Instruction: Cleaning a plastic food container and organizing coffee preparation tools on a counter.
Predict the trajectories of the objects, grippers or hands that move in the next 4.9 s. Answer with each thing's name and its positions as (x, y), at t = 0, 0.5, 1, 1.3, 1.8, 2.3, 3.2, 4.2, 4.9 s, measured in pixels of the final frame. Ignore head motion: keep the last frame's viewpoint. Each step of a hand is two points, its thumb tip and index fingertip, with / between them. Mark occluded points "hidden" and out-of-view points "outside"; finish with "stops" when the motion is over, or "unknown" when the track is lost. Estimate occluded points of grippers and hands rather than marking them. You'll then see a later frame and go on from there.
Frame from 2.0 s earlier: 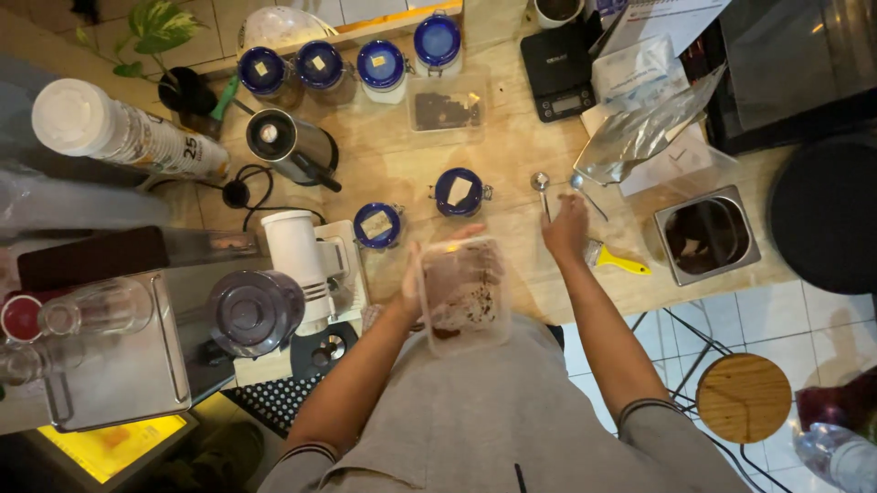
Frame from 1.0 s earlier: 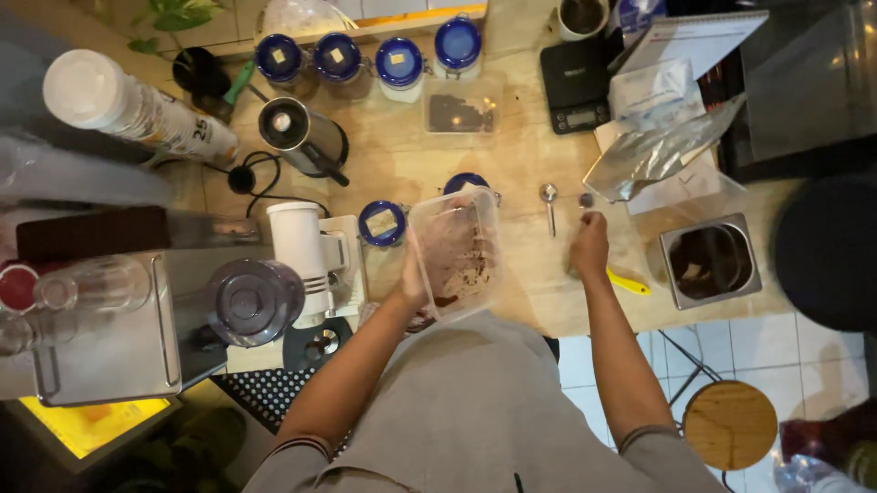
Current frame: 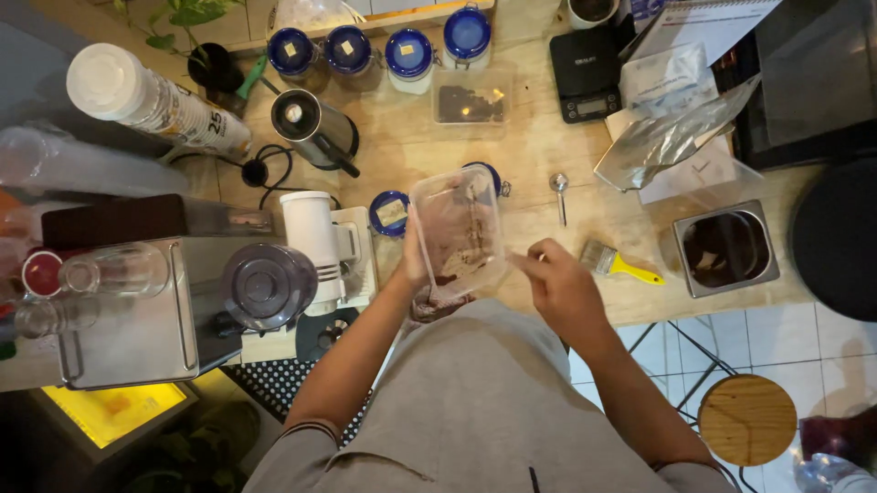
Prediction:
clear plastic container with coffee residue: (459, 234) (474, 242) (481, 244) (474, 241) (484, 243) (487, 243) (480, 234) (486, 241) (478, 241)
small metal teaspoon: (493, 257) (479, 251) (487, 255) (499, 271) (495, 240) (500, 243) (524, 236) (507, 261) (525, 232)
left hand: (404, 199)/(457, 177) (433, 192)/(491, 193) (439, 201)/(491, 192) (427, 198)/(488, 179) (450, 197)/(500, 196) (458, 197)/(508, 189) (437, 193)/(492, 179) (448, 198)/(493, 196) (436, 198)/(481, 188)
right hand: (527, 268)/(509, 263) (501, 254)/(472, 248) (513, 260)/(488, 256) (521, 264)/(502, 272) (511, 239)/(495, 235) (529, 236)/(513, 240) (546, 233)/(530, 236) (514, 256)/(502, 261) (543, 230)/(526, 231)

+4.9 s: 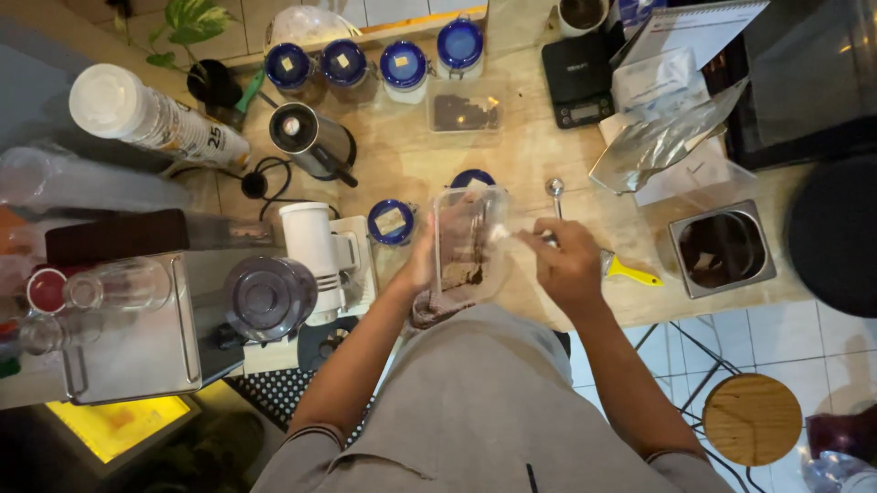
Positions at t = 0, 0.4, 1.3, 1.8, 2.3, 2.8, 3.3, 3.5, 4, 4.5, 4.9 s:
clear plastic container with coffee residue: (470, 246) (462, 247) (461, 233) (490, 225) (498, 226) (535, 209) (524, 210) (563, 199) (567, 204) (560, 198) (520, 188)
small metal teaspoon: (515, 236) (489, 266) (552, 227) (540, 246) stops
blue-lidded glass jar of ground coffee: (473, 181) (473, 181) (473, 181) (473, 181) (473, 181) (473, 181) (473, 181) (471, 179) (476, 178) (474, 171) (460, 168)
left hand: (427, 206)/(471, 194) (417, 208)/(461, 197) (411, 208)/(443, 193) (462, 229)/(465, 230) (483, 268)/(462, 201) (477, 237)/(479, 238) (467, 221)/(458, 224) (486, 213)/(472, 180) (491, 210)/(497, 181) (497, 192)/(498, 167) (457, 178)/(457, 161)
right hand: (532, 233)/(516, 235) (510, 257)/(498, 263) (564, 241)/(559, 233) (546, 262)/(544, 249) (567, 220)/(544, 196) (603, 205)/(594, 179) (590, 206)/(589, 176) (624, 195)/(617, 181) (605, 215)/(623, 195) (604, 218)/(618, 198) (533, 224)/(547, 191)

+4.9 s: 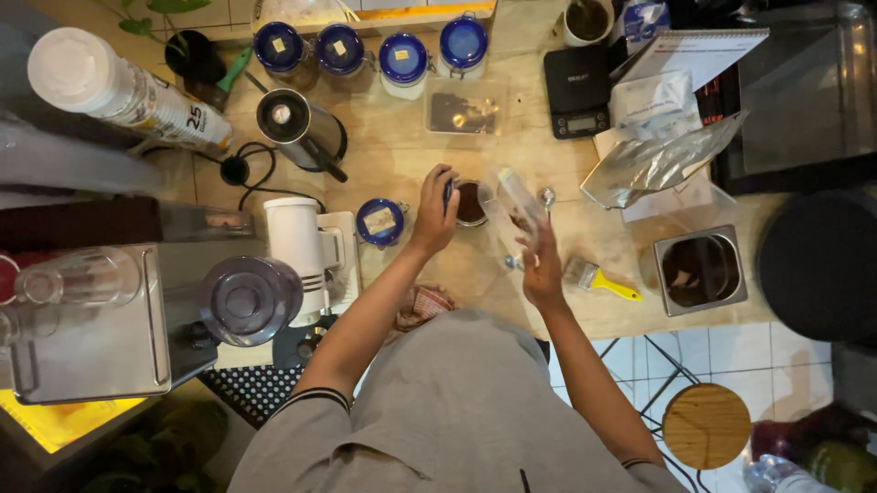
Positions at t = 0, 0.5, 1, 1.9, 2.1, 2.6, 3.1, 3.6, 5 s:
clear plastic container with coffee residue: (519, 210) (485, 205) (485, 206) (499, 208) (514, 202) (584, 220) (564, 208) (533, 175) (533, 175)
blue-lidded glass jar of ground coffee: (469, 203) (452, 208) (461, 208) (469, 209) (469, 210) (475, 213) (477, 214) (459, 203) (446, 187)
left hand: (456, 192)/(458, 174) (447, 191)/(447, 173) (451, 189)/(452, 173) (450, 189)/(452, 172) (449, 188)/(451, 170) (457, 199)/(456, 180) (478, 205)/(477, 184) (477, 218)/(480, 198) (469, 207)/(472, 184)
right hand: (528, 247)/(546, 216) (495, 248)/(493, 216) (494, 250)/(493, 217) (505, 251)/(507, 219) (518, 243)/(526, 214) (628, 248)/(620, 236) (604, 227)/(604, 220) (538, 228)/(552, 211) (481, 207)/(481, 198)

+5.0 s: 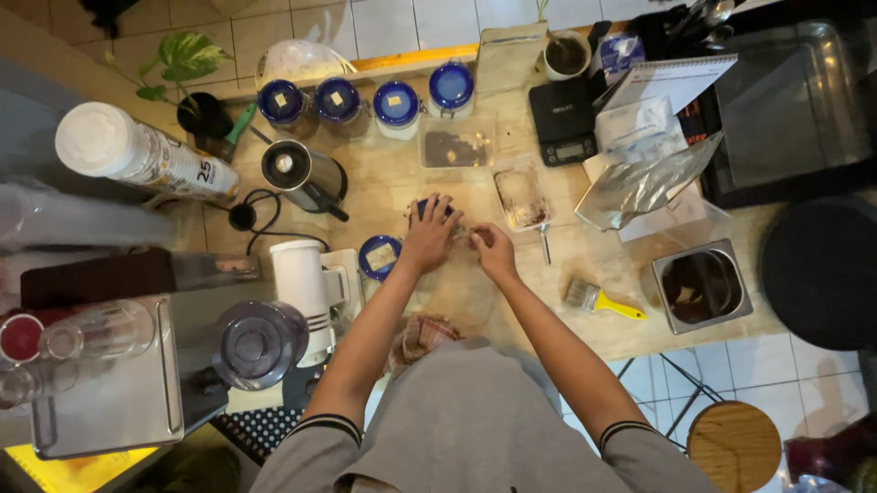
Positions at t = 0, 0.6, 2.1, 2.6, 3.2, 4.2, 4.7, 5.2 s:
blue-lidded glass jar of ground coffee: (434, 218) (434, 214) (416, 232) stops
yellow-handled brush: (603, 301) (603, 301) (515, 283) (591, 324) (639, 365) (607, 466) (639, 484) (584, 420)
wooden cabinet door: hidden hidden hidden (527, 386) (534, 396) (469, 466) (461, 466) (458, 434)
wooden cabinet door: hidden hidden hidden hidden hidden (655, 402) (648, 414) (663, 383)
left hand: (459, 235)/(460, 213) (470, 242)/(457, 205) (534, 404)/(533, 393) (585, 374)/(565, 359) (573, 395)/(557, 399) outside outside outside
right hand: (471, 235)/(471, 227) (461, 236)/(462, 227) (522, 273)/(517, 274) (587, 317)/(576, 293) (617, 361)/(619, 333) (602, 434)/(600, 425) (641, 471)/(649, 458) (572, 394)/(570, 384)

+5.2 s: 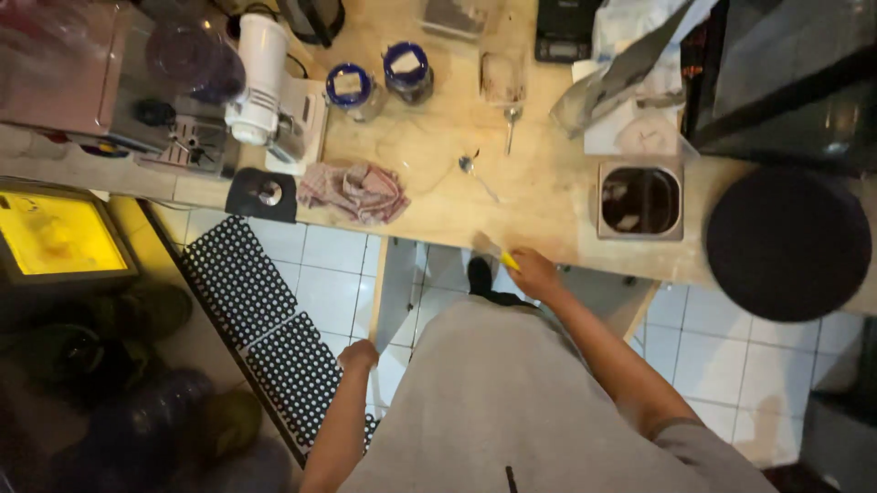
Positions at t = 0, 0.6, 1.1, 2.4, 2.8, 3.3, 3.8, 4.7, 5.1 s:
clear plastic container with coffee residue: (502, 78) (502, 78) (502, 78) (433, 272) (437, 289) (467, 281) stops
small metal teaspoon: (478, 177) (528, 174) (572, 189) stops
yellow-handled brush: (503, 257) (514, 217) (556, 235) (505, 111) (469, 94) (482, 157) (484, 242) (483, 224) (433, 203)
left hand: (369, 358)/(365, 354) (421, 231)/(405, 249) (484, 86)/(479, 103) (412, 291)/(407, 275) (415, 310)/(410, 293) (456, 285)/(451, 278) (458, 288)/(458, 272) (452, 294)/(456, 282) (453, 289)/(456, 275)
right hand: (508, 267)/(510, 264) (523, 230)/(526, 211) (558, 246)/(560, 230) (512, 133)/(508, 111) (478, 106)/(474, 95) (488, 167)/(485, 161) (489, 248)/(490, 253) (494, 235)/(486, 224) (448, 210)/(436, 200)

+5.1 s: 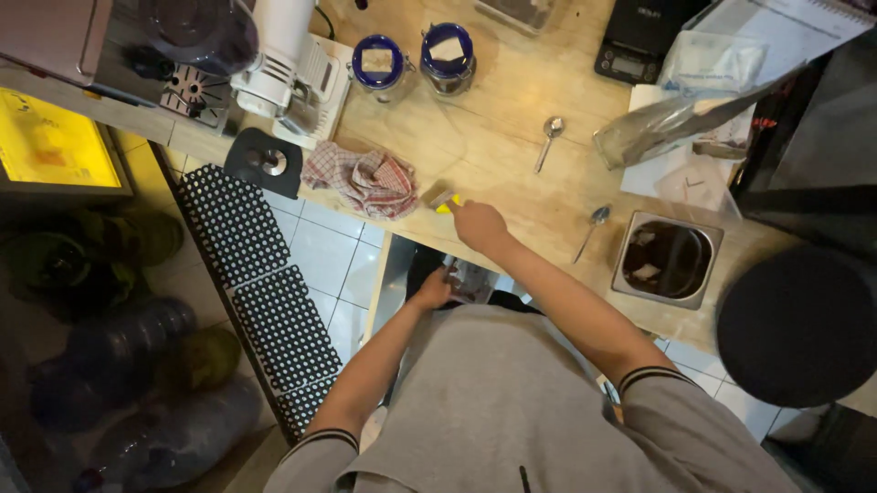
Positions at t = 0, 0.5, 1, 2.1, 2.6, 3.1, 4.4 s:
yellow-handled brush: (448, 204) (508, 89) (486, 228) (526, 234) (487, 278) (490, 247) (526, 136)
left hand: (450, 289)/(457, 274) (453, 289)/(456, 267) (450, 285)/(450, 257) (456, 272)/(458, 258) (453, 279)/(461, 258) (453, 278)/(457, 253) (445, 285)/(451, 260)
right hand: (461, 216)/(452, 202) (518, 106)/(512, 85) (488, 242)/(490, 239) (530, 259)/(530, 236) (501, 294)/(498, 287) (505, 261)/(506, 262) (539, 149)/(539, 150)

